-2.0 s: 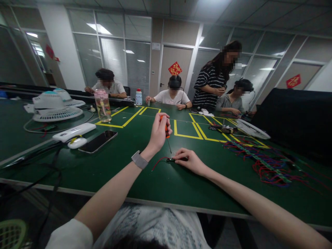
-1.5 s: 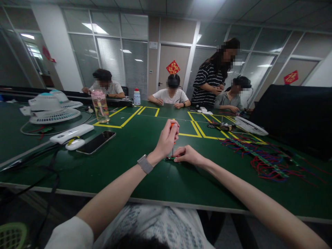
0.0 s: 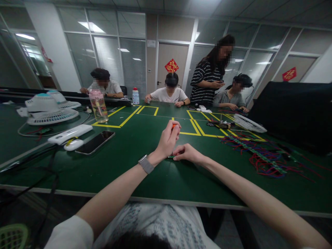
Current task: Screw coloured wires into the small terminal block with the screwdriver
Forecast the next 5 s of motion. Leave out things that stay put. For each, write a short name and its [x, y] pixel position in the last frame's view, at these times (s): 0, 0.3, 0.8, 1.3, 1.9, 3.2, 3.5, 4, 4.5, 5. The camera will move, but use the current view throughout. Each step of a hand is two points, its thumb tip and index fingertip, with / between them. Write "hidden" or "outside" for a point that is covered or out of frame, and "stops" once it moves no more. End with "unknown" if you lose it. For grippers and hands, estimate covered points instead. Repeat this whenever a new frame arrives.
left hand: [179, 126]/[180, 130] [181, 128]/[183, 131] [184, 129]/[185, 126] [178, 124]/[183, 121] [177, 124]/[184, 121] [177, 124]/[178, 120] [178, 126]/[182, 123] [180, 128]/[180, 125] [181, 128]/[183, 123] [178, 125]/[181, 118]

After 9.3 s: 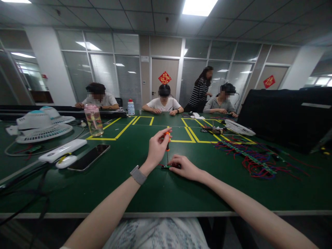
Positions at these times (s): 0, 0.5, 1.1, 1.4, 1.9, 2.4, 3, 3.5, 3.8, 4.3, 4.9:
left hand: [170, 135]/[172, 129] [167, 134]/[173, 128] [168, 134]/[175, 128] [174, 138]/[175, 132] [175, 146]/[181, 137] [173, 147]/[180, 139] [173, 147]/[180, 141] [178, 148]/[178, 142] [173, 144]/[181, 137] stops

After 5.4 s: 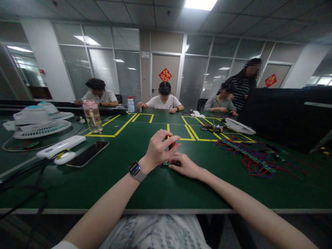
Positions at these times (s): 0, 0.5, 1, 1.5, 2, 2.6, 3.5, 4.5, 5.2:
left hand: [177, 144]/[179, 138] [176, 142]/[182, 135] [176, 144]/[181, 137] [180, 148]/[181, 141] [178, 145]/[184, 135] [177, 145]/[185, 134] [174, 135]/[175, 134] [171, 132]/[173, 128] [172, 134]/[172, 130]

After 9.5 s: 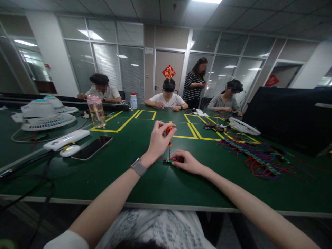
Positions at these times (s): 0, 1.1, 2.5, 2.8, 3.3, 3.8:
left hand: [174, 129]/[175, 126] [173, 129]/[177, 123] [177, 132]/[177, 127] [170, 128]/[176, 122] [171, 128]/[178, 124] [179, 133]/[180, 126]

